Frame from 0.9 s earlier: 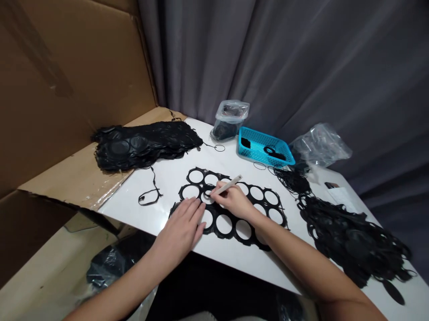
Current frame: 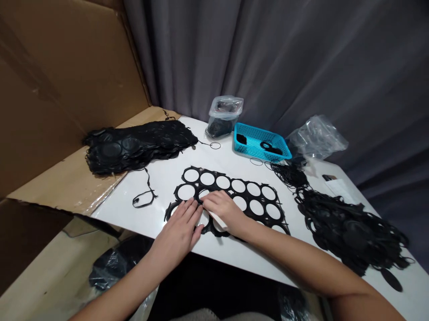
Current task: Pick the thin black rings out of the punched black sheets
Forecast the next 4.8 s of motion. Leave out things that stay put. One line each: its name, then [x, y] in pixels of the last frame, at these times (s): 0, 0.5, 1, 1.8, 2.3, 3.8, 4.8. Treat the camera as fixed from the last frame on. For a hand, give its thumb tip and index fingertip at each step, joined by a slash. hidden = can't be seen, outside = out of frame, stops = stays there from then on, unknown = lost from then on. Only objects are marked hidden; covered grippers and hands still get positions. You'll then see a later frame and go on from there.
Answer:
white pen-like craft knife: [217, 218] [247, 180] [241, 194] [266, 166] [262, 196] [281, 198] [279, 211]
thin black rubber ring: hidden [223, 196] [224, 197] [249, 169] hidden hidden hidden
left hand: [202, 224]/[204, 207] [216, 221]/[218, 205] [220, 224]/[223, 207] [218, 224]/[221, 209] [235, 229]/[240, 212] [254, 232]/[259, 213] [253, 232]/[260, 213]
right hand: [206, 203]/[204, 207] [232, 186]/[236, 190] [226, 201]/[230, 206] [251, 168]/[252, 173] [244, 203]/[247, 206] [262, 205]/[264, 207] [262, 211]/[262, 215]

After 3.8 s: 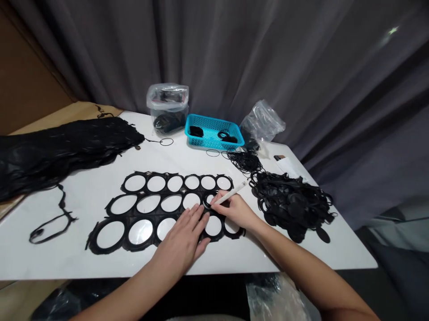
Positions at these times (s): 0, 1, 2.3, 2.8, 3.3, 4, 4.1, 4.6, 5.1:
white pen-like craft knife: [230, 193] [229, 208] [246, 195] [247, 197] [272, 169] [267, 150] [268, 149] [270, 144] [265, 170]
thin black rubber ring: [166, 142] [166, 142] [166, 142] [166, 142] [166, 142] [166, 142] [166, 142] [164, 138] [222, 161]
thin black rubber ring: hidden hidden [232, 199] [231, 199] [249, 173] hidden hidden hidden hidden
left hand: [207, 236]/[211, 215] [206, 236]/[212, 214] [228, 240]/[231, 220] [228, 240]/[232, 220] [227, 241]/[233, 219] [220, 231]/[231, 207] [205, 200]/[211, 185] [169, 141]/[164, 142] [227, 151]/[223, 162]
right hand: [212, 205]/[214, 207] [212, 212]/[212, 217] [230, 204]/[232, 206] [231, 205]/[233, 208] [254, 169]/[256, 174] [248, 156]/[258, 157] [249, 153]/[259, 153] [251, 148]/[260, 148] [245, 174]/[247, 178]

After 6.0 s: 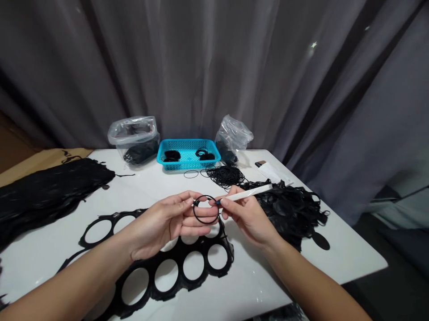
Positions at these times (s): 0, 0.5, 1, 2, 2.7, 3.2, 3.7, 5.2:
white pen-like craft knife: [247, 193] [248, 192] [252, 179] [242, 277] [247, 259] [242, 275] hidden [196, 266]
thin black rubber ring: [206, 210] [207, 209] [228, 187] hidden hidden hidden hidden hidden
left hand: [197, 199]/[204, 199] [202, 203]/[205, 199] [198, 266]/[206, 245] [219, 311]/[220, 276] [217, 311]/[220, 276] [215, 309]/[221, 276] outside/[207, 285] outside/[170, 308]
right hand: [222, 201]/[230, 206] [221, 198]/[229, 202] [230, 184]/[236, 189] [223, 276]/[223, 282] [224, 269]/[230, 276] [223, 276]/[223, 283] unknown

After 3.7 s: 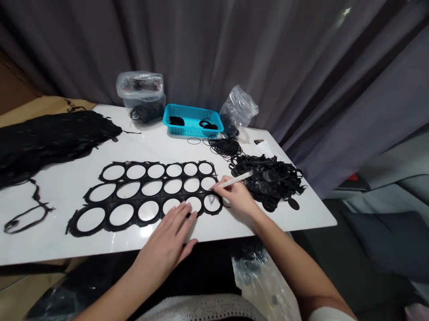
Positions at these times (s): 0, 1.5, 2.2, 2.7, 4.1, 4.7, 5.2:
white pen-like craft knife: hidden [193, 201] [189, 215] [200, 176] [165, 210] [192, 169] [141, 211]
thin black rubber ring: hidden [169, 213] [169, 215] [178, 191] hidden hidden hidden
thin black rubber ring: hidden hidden hidden [149, 218] [148, 220] [180, 170] hidden
left hand: [196, 237]/[199, 215] [173, 250]/[172, 225] [167, 248]/[172, 226] [164, 252]/[172, 229] [141, 259]/[146, 237] [139, 260]/[145, 240] [119, 265]/[119, 243]

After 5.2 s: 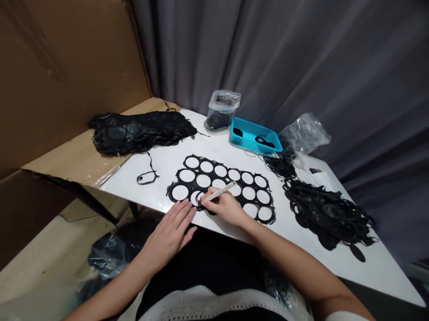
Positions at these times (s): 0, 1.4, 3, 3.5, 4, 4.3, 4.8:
white pen-like craft knife: [219, 192] [196, 186] hidden [305, 194] [306, 216] [293, 216] [290, 204]
left hand: [194, 226]/[198, 210] [177, 223]/[181, 204] [195, 188]/[198, 184] [253, 222]/[261, 212] [257, 229]/[266, 215] [257, 230]/[264, 217] [253, 228]/[262, 218]
right hand: [202, 201]/[207, 205] [181, 198]/[186, 201] unknown

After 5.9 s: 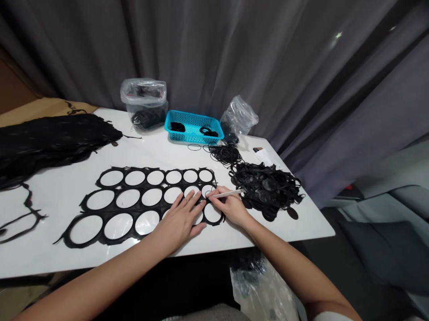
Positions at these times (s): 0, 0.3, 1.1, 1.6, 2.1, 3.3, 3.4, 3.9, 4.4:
white pen-like craft knife: [227, 193] [226, 192] [226, 165] [221, 174] hidden [204, 173] [204, 174] [221, 149] [188, 170]
thin black rubber ring: hidden [205, 175] [205, 175] [205, 175] [210, 168] hidden hidden hidden hidden
thin black rubber ring: hidden hidden hidden hidden [191, 177] [189, 178] [189, 178] [204, 160] hidden
left hand: [206, 223]/[207, 203] [206, 223]/[207, 203] [204, 213]/[206, 193] [203, 213]/[205, 192] [204, 212]/[206, 193] [187, 208]/[188, 191] [187, 208]/[189, 191] [187, 209]/[189, 192] [172, 209]/[170, 190]
right hand: [211, 197]/[209, 199] [210, 196]/[210, 199] [213, 172]/[218, 175] [207, 179]/[207, 181] [217, 166]/[216, 170] [189, 180]/[191, 183] [190, 181]/[191, 184] [211, 153]/[209, 157] [174, 178]/[179, 182]

